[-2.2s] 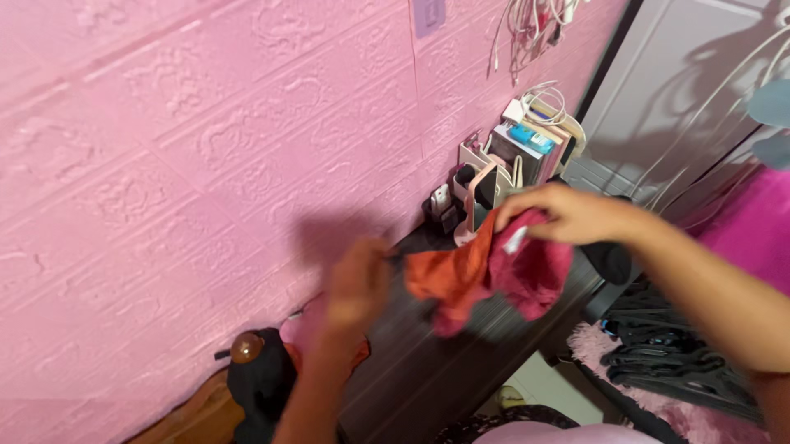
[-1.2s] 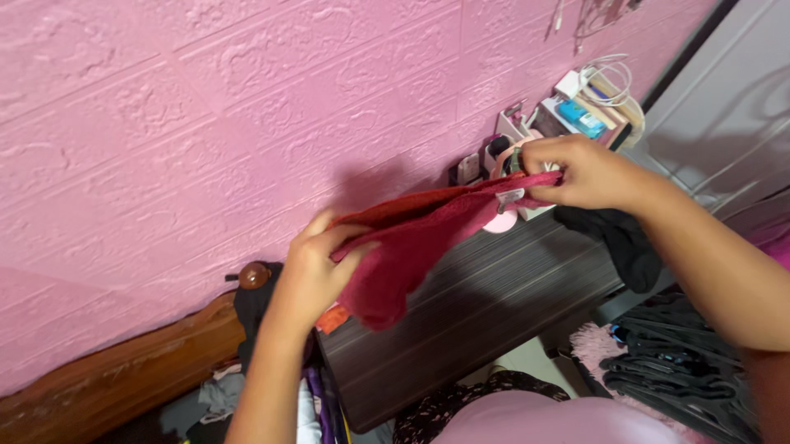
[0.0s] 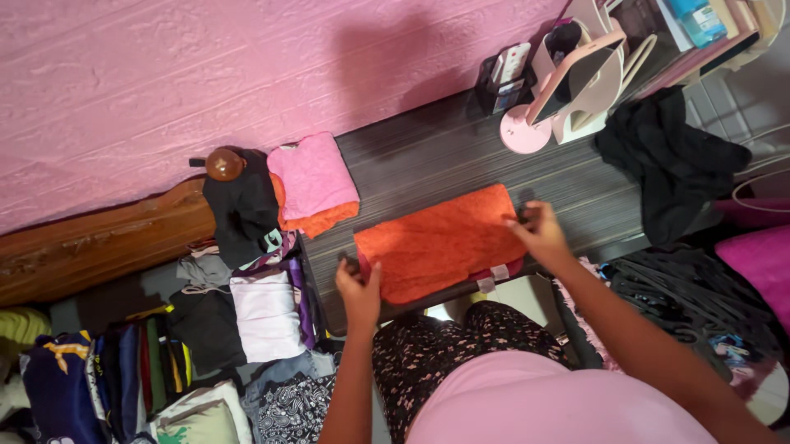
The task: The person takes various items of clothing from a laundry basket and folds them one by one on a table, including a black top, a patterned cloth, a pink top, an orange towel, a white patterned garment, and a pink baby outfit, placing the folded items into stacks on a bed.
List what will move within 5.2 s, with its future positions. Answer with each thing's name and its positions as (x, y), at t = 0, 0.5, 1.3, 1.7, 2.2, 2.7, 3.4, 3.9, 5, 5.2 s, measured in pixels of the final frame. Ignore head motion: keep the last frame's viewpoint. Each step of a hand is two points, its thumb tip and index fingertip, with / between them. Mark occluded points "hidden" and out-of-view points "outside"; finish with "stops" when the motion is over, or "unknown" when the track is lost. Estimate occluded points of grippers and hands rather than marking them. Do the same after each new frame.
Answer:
orange and pink towel: (441, 243) (433, 238) (298, 160) (336, 143) stops
black Bench underwear: hidden hidden hidden hidden hidden outside (536, 431) outside (527, 248) (519, 271)
left hand: (378, 262)/(345, 255) (411, 251)/(399, 239) (319, 187)/(299, 164) (401, 150)/(366, 115) outside outside outside outside (401, 195)/(405, 185) (367, 223)/(371, 206)
right hand: (510, 223)/(527, 205) (454, 245)/(456, 220) (329, 193)/(335, 147) (414, 169)/(449, 122) outside outside (563, 440)/(564, 441) outside (652, 353)/(667, 350) (655, 321)/(650, 310)

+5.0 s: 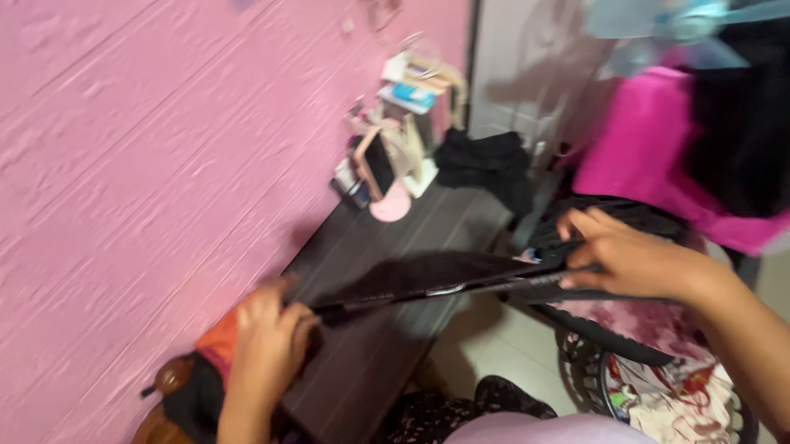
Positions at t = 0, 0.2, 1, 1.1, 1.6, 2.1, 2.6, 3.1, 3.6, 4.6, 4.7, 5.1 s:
black Bench underwear: (426, 286) (440, 303) (406, 272) (407, 272) (395, 253) (411, 242) (377, 265) (378, 288) (362, 443) outside stops
left hand: (314, 319)/(312, 310) (315, 358)/(309, 343) (336, 279)/(331, 280) (336, 280)/(335, 282) (348, 272)/(350, 283) (400, 243)/(399, 242) (386, 272)/(364, 280) (389, 289)/(376, 297) (375, 443)/outside outside outside outside
right hand: (560, 290)/(570, 280) (550, 267)/(545, 261) (469, 315)/(455, 314) (461, 311)/(452, 309) (402, 225)/(404, 209) (425, 223)/(430, 220) (395, 266)/(379, 260) (394, 284)/(370, 274) (364, 396)/(364, 387) outside outside outside

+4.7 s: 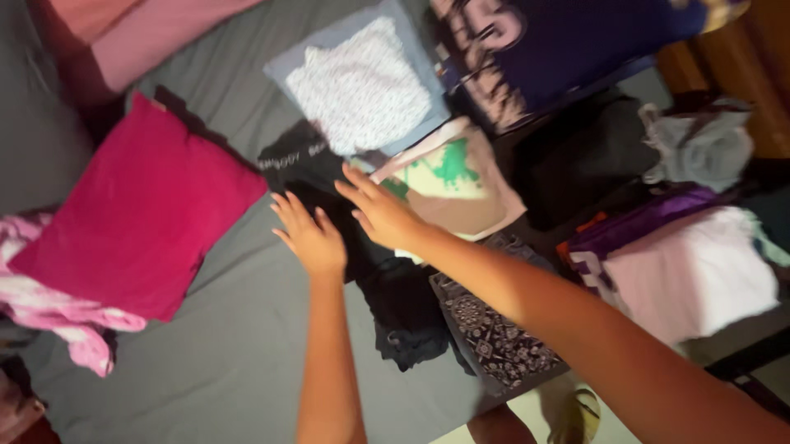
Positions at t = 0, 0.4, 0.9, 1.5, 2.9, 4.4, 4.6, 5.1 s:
left hand: (319, 209)/(287, 193) (637, 300)/(628, 243) outside outside unknown
right hand: (356, 213)/(338, 182) (625, 297)/(705, 253) outside outside unknown

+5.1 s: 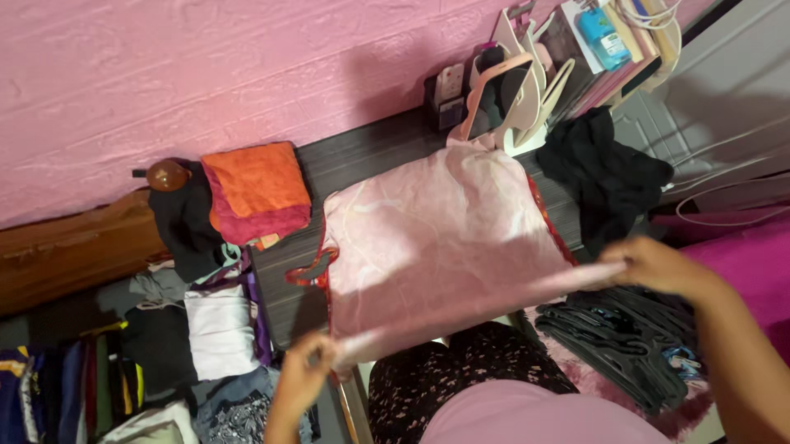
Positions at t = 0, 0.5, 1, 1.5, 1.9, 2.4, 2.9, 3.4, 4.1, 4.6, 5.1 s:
pink camisole with red straps: (438, 253) (445, 228) (431, 232) (413, 252) (371, 185) (424, 268) (388, 242) (224, 342) (157, 352) stops
left hand: (338, 351)/(339, 352) (364, 255)/(334, 248) (441, 275)/(448, 282) (357, 322)/(351, 319) (294, 242)/(244, 214) (393, 341)/(390, 337) (343, 260)/(325, 270) (240, 381)/(228, 384) (209, 336)/(163, 339) (547, 298)/(556, 249) outside
right hand: (612, 282)/(603, 271) (517, 188)/(523, 160) (404, 204)/(401, 178) (444, 177)/(434, 161) (452, 152)/(438, 97) (504, 278)/(494, 266) (426, 199)/(434, 186) (250, 270)/(254, 255) (237, 305)/(220, 283) (546, 304)/(605, 296) outside

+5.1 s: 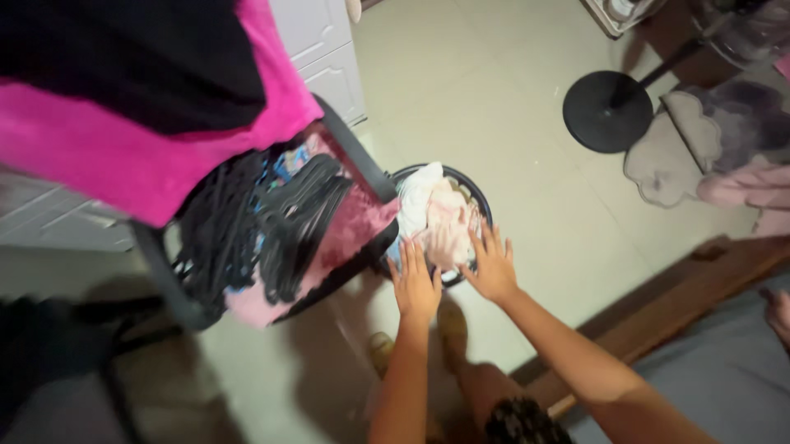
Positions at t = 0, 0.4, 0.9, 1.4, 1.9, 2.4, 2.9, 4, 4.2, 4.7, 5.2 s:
pale pink patterned baby outfit: (449, 226) (492, 218) (452, 251) (293, 427) outside outside outside outside outside outside outside
left hand: (440, 268)/(413, 241) (458, 276)/(439, 249) (439, 248)/(441, 238) outside unknown
right hand: (459, 267)/(471, 230) (475, 247)/(470, 228) (447, 312)/(437, 291) outside unknown

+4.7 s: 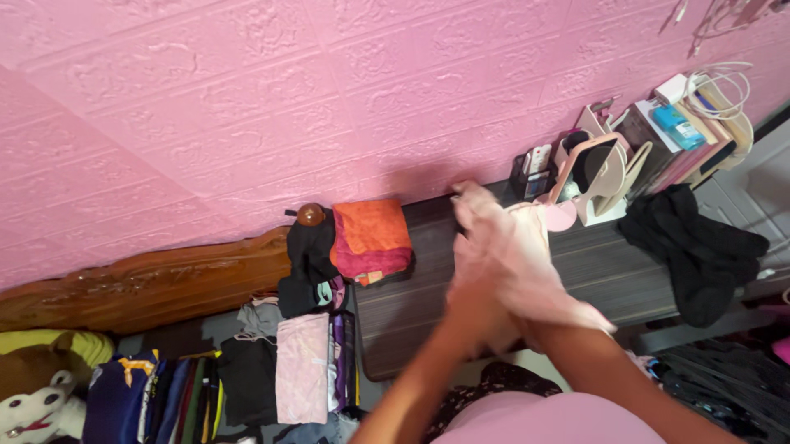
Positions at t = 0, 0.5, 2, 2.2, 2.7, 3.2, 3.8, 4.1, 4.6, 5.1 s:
pale pink patterned baby outfit: (512, 265) (495, 244) (470, 241) (488, 190) (457, 196) (472, 238) (482, 255) (479, 258) (476, 278) (473, 271)
left hand: (529, 287)/(519, 274) (415, 196)/(436, 202) (459, 231)/(460, 196) (401, 173)/(395, 149) (419, 148)/(422, 137) (518, 183)/(508, 180) (398, 228)/(401, 220) (385, 239)/(409, 240) (415, 303)/(427, 295) (377, 263)/(388, 259)
right hand: (461, 235)/(447, 234) (557, 254)/(580, 211) (528, 198)/(509, 192) (683, 88)/(662, 61) (545, 193)/(519, 200) (489, 169)/(496, 130) (552, 211)/(550, 196) (572, 215)/(576, 204) (565, 242)/(555, 241) (565, 249)/(562, 244)

